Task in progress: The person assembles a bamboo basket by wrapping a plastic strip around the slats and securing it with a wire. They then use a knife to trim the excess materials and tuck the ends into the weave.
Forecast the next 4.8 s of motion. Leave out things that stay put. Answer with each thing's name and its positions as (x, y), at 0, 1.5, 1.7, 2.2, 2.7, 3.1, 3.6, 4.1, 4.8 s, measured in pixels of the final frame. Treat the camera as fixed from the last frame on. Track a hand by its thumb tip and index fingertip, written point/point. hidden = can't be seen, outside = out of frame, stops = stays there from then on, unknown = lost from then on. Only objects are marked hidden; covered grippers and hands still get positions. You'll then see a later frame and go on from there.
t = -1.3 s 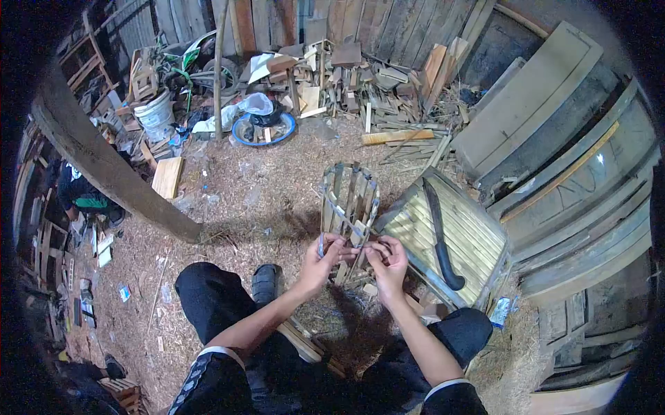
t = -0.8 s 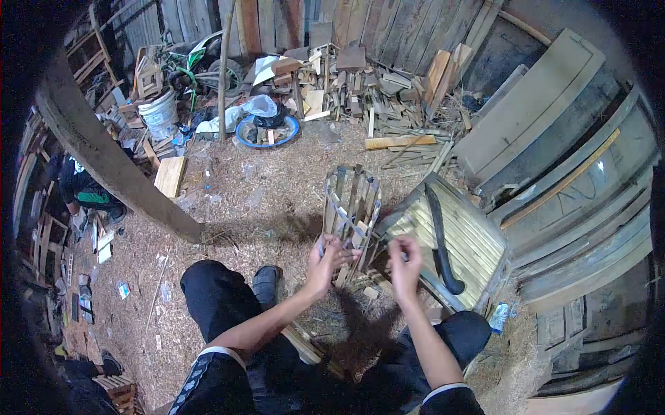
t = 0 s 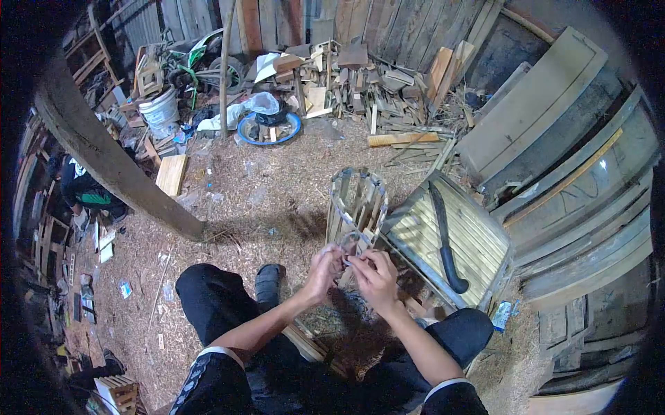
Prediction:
thin plastic strip: (347, 247) (357, 245) (357, 246) (355, 241) (360, 247) (362, 248) (366, 252) (365, 253) (386, 241)
left hand: (333, 248)/(338, 250) (350, 240)/(354, 240) (350, 245)/(356, 246) (342, 248)/(339, 236) (352, 246)/(345, 242) (356, 254)/(352, 238) (365, 259)/(364, 261) (348, 249)/(348, 256) (345, 250)/(348, 251)
right hand: (353, 266)/(353, 258) (367, 251)/(367, 245) (376, 250)/(370, 245) (369, 251)/(369, 245) (373, 249)/(370, 247) (374, 250)/(366, 250) (374, 254)/(373, 252) (386, 252)/(387, 249) (419, 244)/(419, 243)

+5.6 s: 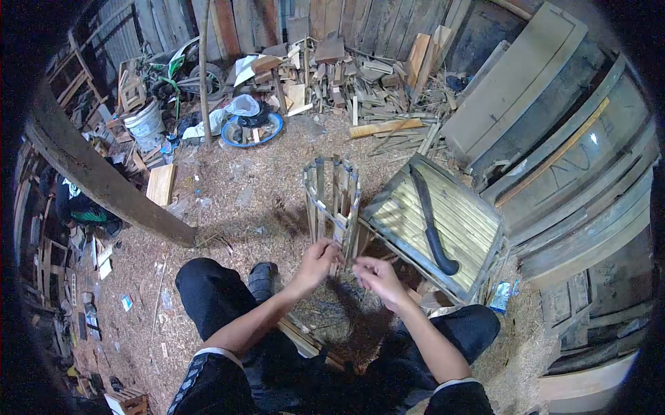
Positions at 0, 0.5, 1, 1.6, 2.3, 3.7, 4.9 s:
thin plastic strip: (344, 251) (340, 260) (342, 248) (343, 233) (341, 254) (347, 264) (345, 263)
left hand: (335, 245)/(338, 248) (337, 246)/(344, 251) (328, 247)/(334, 252) (322, 234)/(316, 242) (331, 255)/(338, 261) (344, 267)/(346, 261) (331, 255)/(338, 253)
right hand: (356, 264)/(358, 254) (359, 265)/(359, 257) (354, 239)/(351, 241) (353, 236)/(360, 239) (358, 256)/(356, 251) (344, 272)/(342, 271) (351, 275)/(352, 263)

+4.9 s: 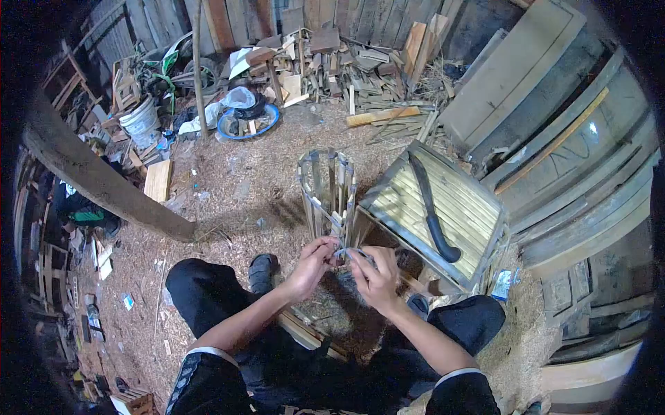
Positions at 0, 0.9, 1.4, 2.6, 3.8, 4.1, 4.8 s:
thin plastic strip: (345, 252) (344, 248) (342, 246) (340, 242) (349, 232) (350, 234) (340, 240)
left hand: (331, 244)/(337, 242) (333, 246)/(338, 248) (333, 250)/(337, 246) (339, 247)/(344, 241) (322, 235)/(320, 234) (328, 240)/(321, 239) (329, 243)/(328, 244)
right hand: (352, 264)/(352, 252) (352, 247)/(351, 249) (348, 244)/(346, 247) (346, 245)/(349, 237) (375, 218)/(375, 220) (373, 220)/(373, 221) (352, 243)/(353, 239)

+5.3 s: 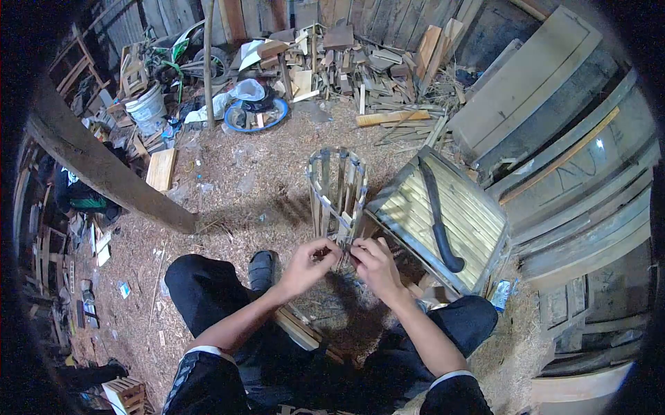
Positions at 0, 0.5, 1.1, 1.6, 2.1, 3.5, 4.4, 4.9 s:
thin plastic strip: (346, 253) (342, 251) (346, 264) (344, 265) (342, 266) (347, 239) (354, 240) (353, 260)
left hand: (336, 254)/(339, 253) (342, 260)/(345, 263) (340, 242)/(347, 240) (345, 242)/(346, 243) (339, 244)/(343, 242) (304, 238)/(297, 231) (336, 243)/(330, 242) (348, 247)/(345, 246)
right hand: (354, 258)/(353, 248) (353, 258)/(345, 248) (347, 257)/(347, 248) (346, 259)/(345, 254) (344, 261)/(342, 255) (363, 245)/(366, 246) (364, 244)/(363, 242) (364, 264)/(357, 256)

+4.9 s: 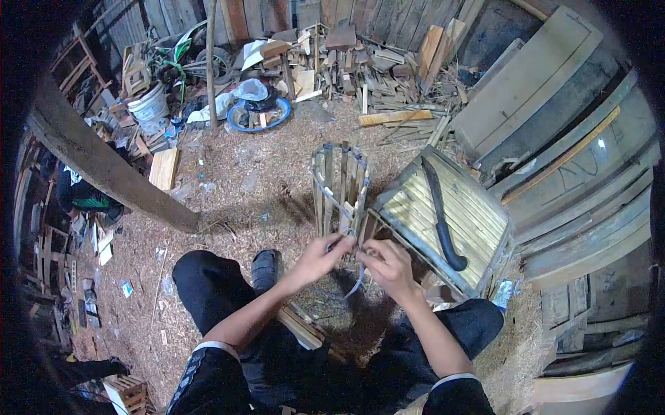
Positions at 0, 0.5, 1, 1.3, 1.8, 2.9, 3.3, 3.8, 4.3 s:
bamboo slat basket: (340, 193) (338, 198) (340, 198) (337, 198) (334, 196) (335, 196) (330, 199) (331, 201) (320, 202)
black-handled machete: (439, 214) (439, 214) (427, 213) (415, 214) (358, 233) (339, 237) (337, 240) (335, 241) (327, 244)
thin plastic strip: (356, 258) (354, 255) (375, 255) (357, 258) (330, 252) (339, 248) (337, 249) (336, 249) (331, 249)
left hand: (352, 245)/(348, 244) (360, 245)/(366, 247) (372, 237)/(381, 244) (359, 248)/(364, 259) (332, 250)/(331, 246) (337, 251)/(338, 249) (338, 254)/(340, 253) (331, 251)/(333, 251) (333, 256)/(332, 262)
right hand: (367, 262)/(361, 254) (427, 232)/(438, 213) (425, 235)/(438, 221) (411, 248)/(425, 236) (380, 277)/(391, 261) (370, 259)/(378, 251) (368, 261)/(376, 253) (370, 261)/(380, 255) (360, 266)/(369, 257)

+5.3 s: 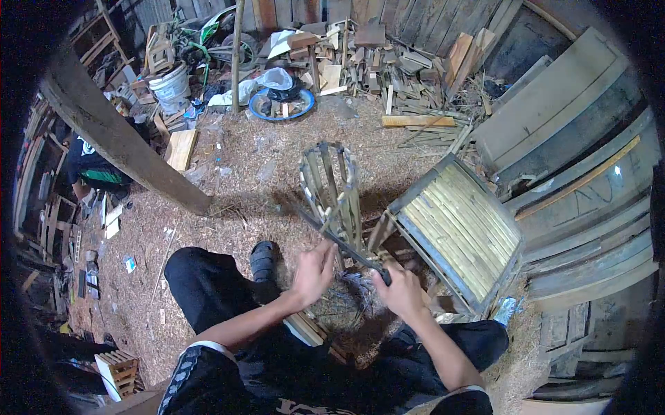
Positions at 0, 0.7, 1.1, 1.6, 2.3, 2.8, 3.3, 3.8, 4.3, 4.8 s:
bamboo slat basket: (332, 195) (345, 198) (345, 197) (351, 195) (351, 195) (351, 195) (346, 195) (355, 204) (355, 220) (358, 221)
black-handled machete: (347, 249) (353, 247) (354, 246) (355, 260) (426, 259) (458, 224) (453, 222) stops
thin plastic strip: (330, 241) (342, 242) (345, 243) (331, 264) hidden hidden hidden hidden hidden hidden
left hand: (333, 247)/(332, 250) (334, 244)/(334, 243) (340, 247)/(340, 246) (330, 252)/(327, 252) (365, 266)/(362, 259) (362, 221)/(354, 189) (352, 246)/(346, 216) (345, 254)/(339, 230) (343, 275)/(351, 209) (343, 268)/(341, 217)
right hand: (372, 272)/(382, 264) (383, 276)/(394, 275) (381, 277)/(394, 273) (372, 277)/(385, 276) (432, 283)/(442, 279) (449, 245)/(463, 227) (362, 231)/(359, 212) (364, 244)/(362, 233) (357, 273)/(364, 251) (357, 269)/(379, 239)

